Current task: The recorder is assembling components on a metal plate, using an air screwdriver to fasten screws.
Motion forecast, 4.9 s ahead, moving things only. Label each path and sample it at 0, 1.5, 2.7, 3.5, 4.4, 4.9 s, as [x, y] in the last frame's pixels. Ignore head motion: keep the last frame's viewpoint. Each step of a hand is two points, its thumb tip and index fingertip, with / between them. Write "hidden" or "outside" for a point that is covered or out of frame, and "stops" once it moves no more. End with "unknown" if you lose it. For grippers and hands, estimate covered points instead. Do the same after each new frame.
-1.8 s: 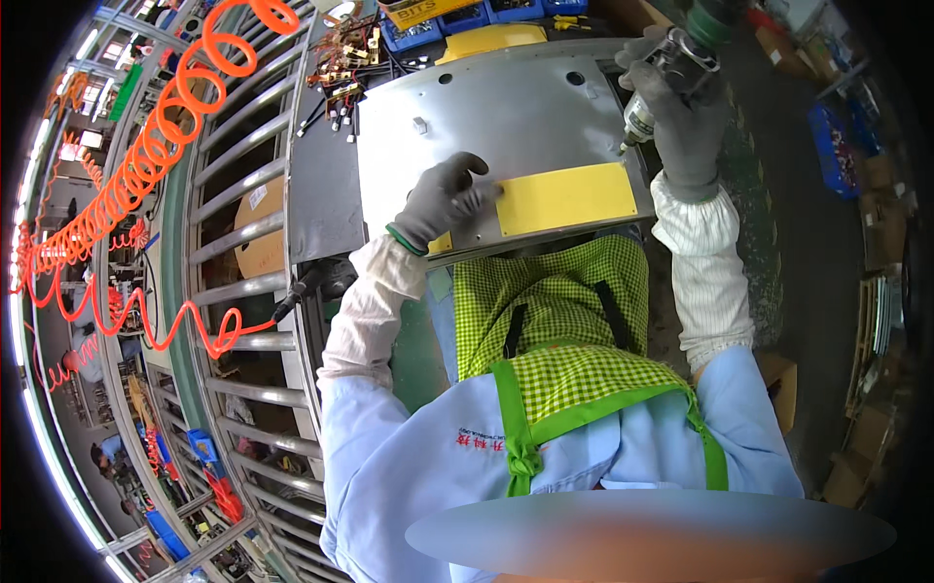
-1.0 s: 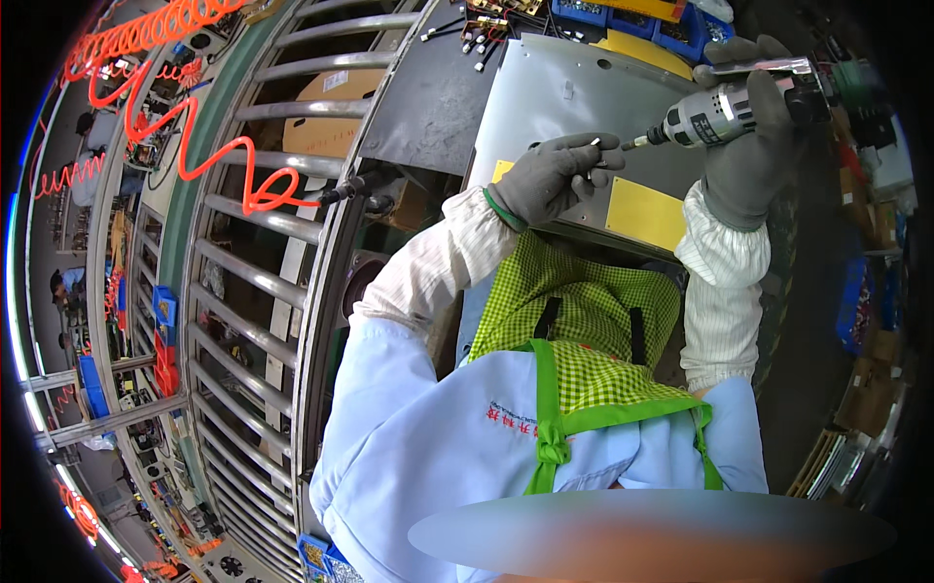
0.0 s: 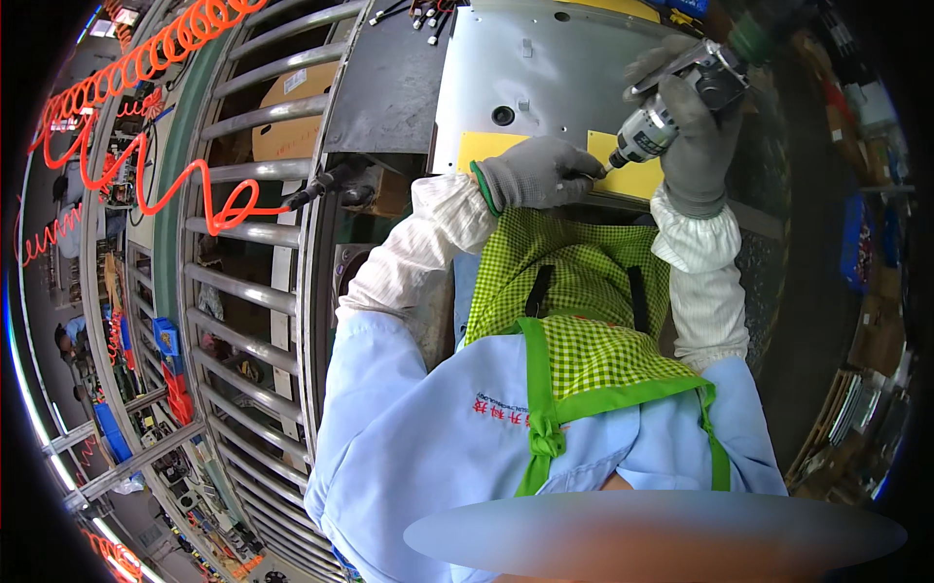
silver and green air screwdriver: [686, 96] [656, 109] [721, 61] [674, 59] [643, 50] [755, 84]
small silver screw: hidden hidden [597, 109] [598, 128] hidden hidden
left hand: [584, 187]/[599, 172] [567, 174]/[561, 159] [575, 106]/[594, 119] [604, 118]/[600, 127] [560, 89]/[574, 94] [622, 134]/[629, 131]
right hand: [671, 86]/[662, 49] [617, 103]/[632, 59] [733, 35]/outside [650, 42]/[656, 5] [609, 37]/[609, 16] [765, 62]/[767, 39]

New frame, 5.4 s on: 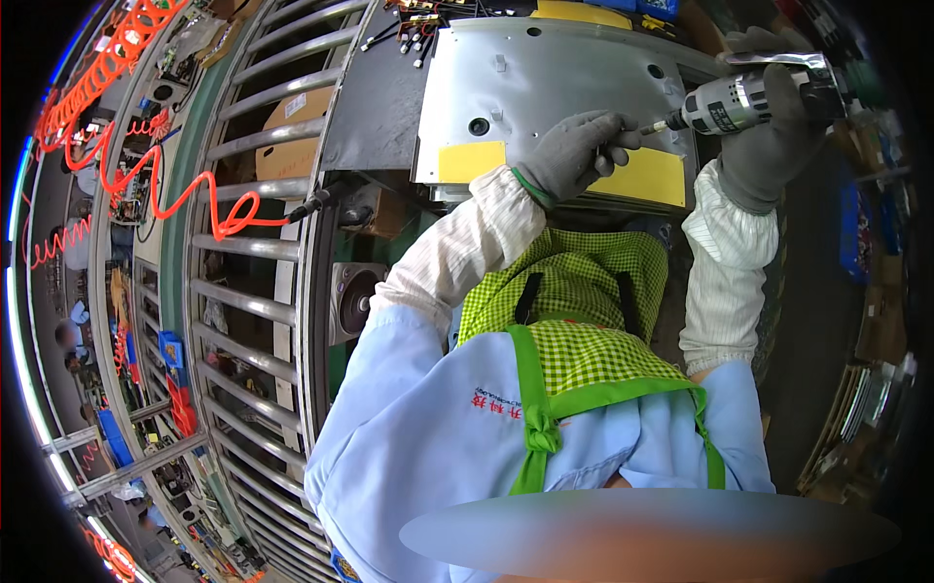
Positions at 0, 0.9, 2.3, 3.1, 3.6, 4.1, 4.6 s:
silver and green air screwdriver: [756, 99] [770, 137] [767, 167] [765, 148] [684, 41] [620, 45] [587, 38]
small silver screw: [645, 131] [672, 161] [690, 199] hidden hidden hidden hidden
small silver screw: hidden hidden hidden hidden [557, 132] [529, 131] [503, 136]
left hand: [614, 131]/[632, 129] [662, 150]/[668, 170] [683, 193]/[681, 190] [659, 159]/[671, 148] [560, 139]/[568, 124] [527, 143]/[541, 145] [494, 148]/[514, 155]
right hand: [777, 69]/[773, 31] [786, 118]/[794, 78] [743, 153]/[766, 129] [749, 135]/[763, 108] [693, 9]/outside [631, 22]/outside [614, 1]/outside

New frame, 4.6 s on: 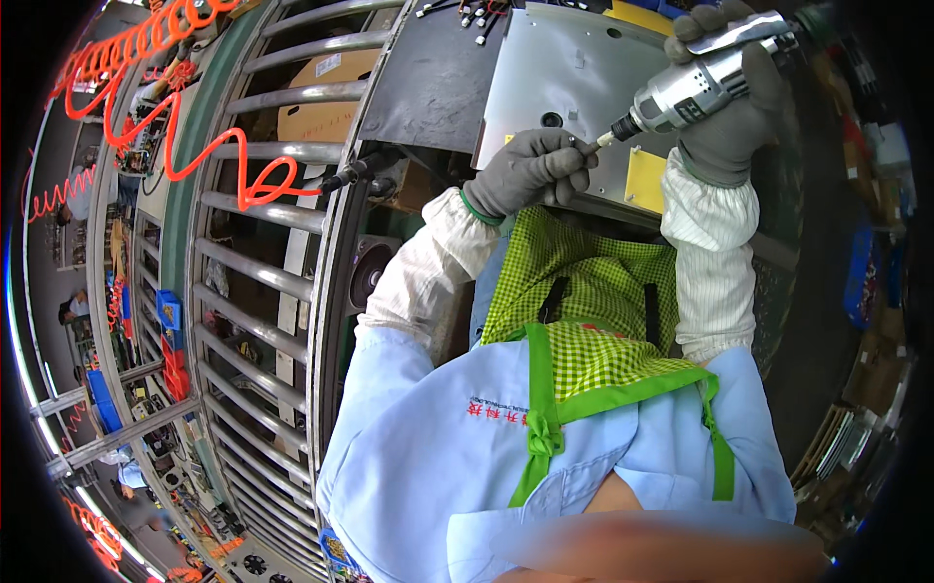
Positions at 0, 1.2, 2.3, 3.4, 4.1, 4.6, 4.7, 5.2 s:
silver and green air screwdriver: [711, 76] [631, 55] [604, 58] [615, 62] stops
small silver screw: [595, 146] [574, 145] hidden hidden hidden hidden hidden hidden
left hand: [574, 152]/[587, 161] [517, 142]/[517, 133] [495, 136]/[498, 120] [502, 130]/[489, 96] [526, 163]/[516, 124] stops
right hand: [752, 55]/[724, 9] [600, 58]/[619, 26] [630, 91]/[638, 45] [603, 68]/[614, 26] [617, 79]/[618, 33] [582, 59]/[599, 32] [580, 63]/[590, 40] [583, 62]/[582, 39]

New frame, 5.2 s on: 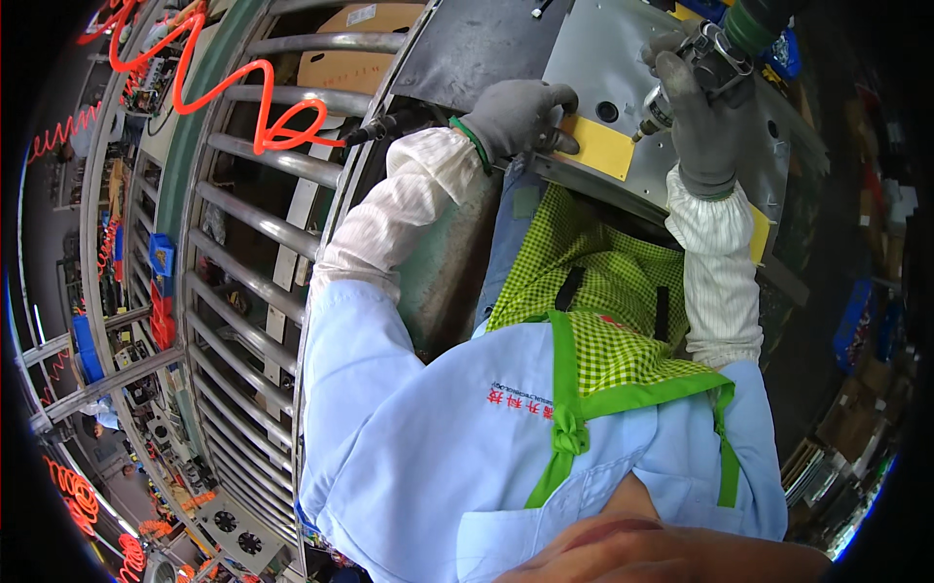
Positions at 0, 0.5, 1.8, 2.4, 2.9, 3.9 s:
silver and green air screwdriver: [700, 70] [760, 48] [719, 45] [700, 47] [655, 51] [603, 60]
small silver screw: hidden hidden [602, 110] [591, 140] [563, 146] hidden
left hand: [571, 151]/[565, 108] [512, 55]/[507, 45] [602, 131]/[596, 116] [585, 160]/[588, 145] [571, 188]/[569, 135] [569, 174]/[544, 149]
right hand: [667, 60]/[669, 38] [723, 8]/outside [739, 20]/outside [704, 9]/outside [637, 35]/[634, 2] [560, 67]/[567, 31]

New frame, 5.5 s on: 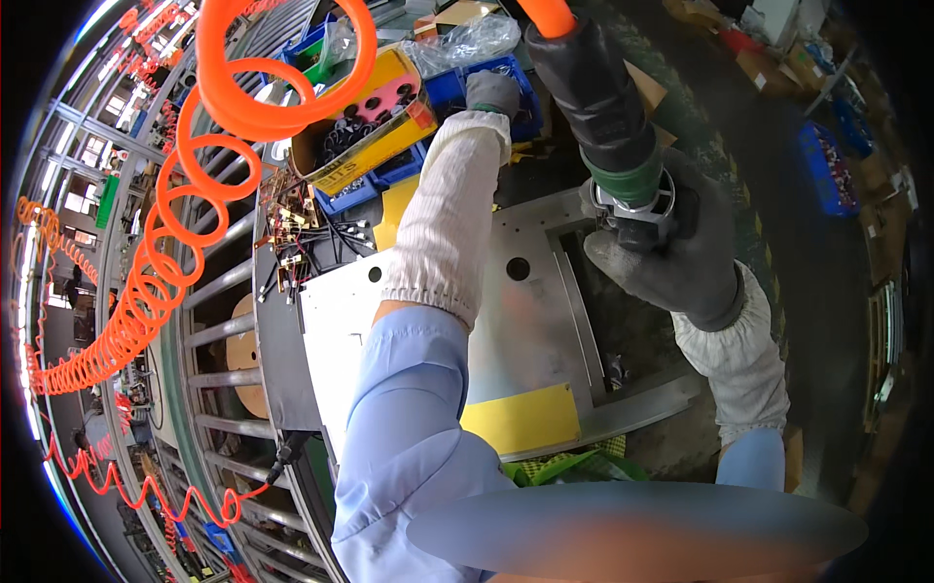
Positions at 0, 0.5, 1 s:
silver and green air screwdriver: [630, 204] [644, 189] [586, 307]
left hand: [505, 93]/[505, 90] [494, 73]/[494, 72] [424, 154]/[436, 154]
right hand: [603, 234]/[606, 160] [614, 228]/[611, 154] [511, 328]/[521, 204]

